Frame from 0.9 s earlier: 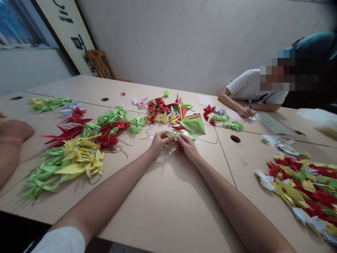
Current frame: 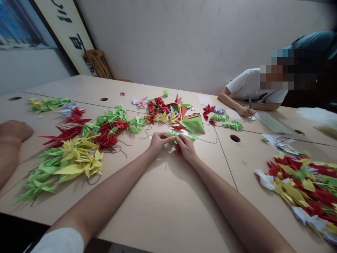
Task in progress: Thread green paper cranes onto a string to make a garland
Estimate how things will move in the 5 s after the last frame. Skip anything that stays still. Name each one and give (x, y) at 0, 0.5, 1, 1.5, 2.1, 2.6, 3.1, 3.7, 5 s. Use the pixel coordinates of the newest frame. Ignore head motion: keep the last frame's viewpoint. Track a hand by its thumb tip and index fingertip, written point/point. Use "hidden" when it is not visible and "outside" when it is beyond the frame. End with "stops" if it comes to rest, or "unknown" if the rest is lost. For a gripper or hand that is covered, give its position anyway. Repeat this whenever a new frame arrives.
left hand: (176, 138)/(173, 138) (175, 137)/(176, 136) (178, 136)/(177, 140) (173, 134)/(173, 138) (171, 135)/(168, 143) (162, 131)/(163, 137) (160, 131)/(159, 124) (169, 141)/(174, 137) (169, 138)/(175, 135)
right hand: (174, 138)/(176, 142) (184, 137)/(178, 133) (178, 140)/(174, 135) (178, 143)/(176, 140) (178, 142)/(177, 142) (175, 145)/(173, 137) (178, 143)/(175, 139) (180, 143)/(176, 141) (174, 142)/(173, 143)

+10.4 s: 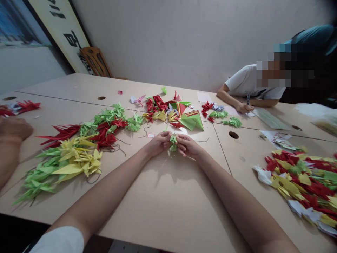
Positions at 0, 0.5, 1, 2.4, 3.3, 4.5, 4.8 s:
small green paper cranes on a string: (173, 142) (172, 140) (172, 138) (172, 139) (172, 134) (172, 137) (172, 138)
left hand: (173, 136)/(170, 138) (172, 134)/(169, 137) (172, 131)/(168, 135) (176, 136)/(175, 133) (164, 131)/(164, 130) (171, 135)/(168, 134) (176, 141)/(172, 135)
right hand: (176, 137)/(177, 142) (175, 136)/(176, 141) (175, 133)/(176, 138) (174, 135)/(176, 139) (177, 140)/(176, 137) (175, 143)/(171, 138) (177, 142)/(172, 138)

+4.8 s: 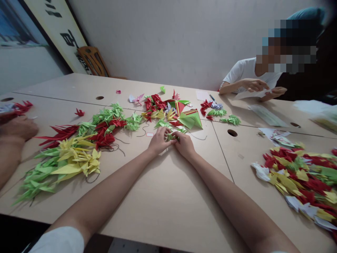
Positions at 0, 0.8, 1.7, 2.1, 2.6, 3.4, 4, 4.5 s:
left hand: (175, 140)/(170, 134) (169, 134)/(167, 132) (174, 132)/(170, 137) (171, 129)/(168, 135) stops
right hand: (176, 140)/(171, 137) (172, 135)/(173, 137) stops

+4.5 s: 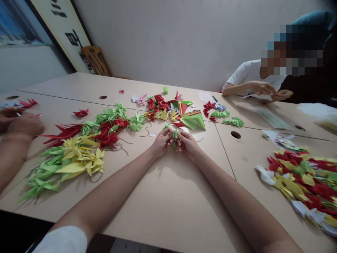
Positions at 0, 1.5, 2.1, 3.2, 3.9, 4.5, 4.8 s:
left hand: (176, 131)/(172, 135) (178, 133)/(175, 136) (177, 132)/(173, 137) (176, 136)/(173, 139) (177, 136)/(174, 139) (177, 133)/(174, 137) (177, 137)/(174, 140)
right hand: (177, 133)/(177, 138) (175, 134)/(177, 143) (176, 133)/(177, 142) (178, 136)/(179, 145) (180, 136)/(180, 145) (179, 133)/(178, 141) (180, 137)/(181, 145)

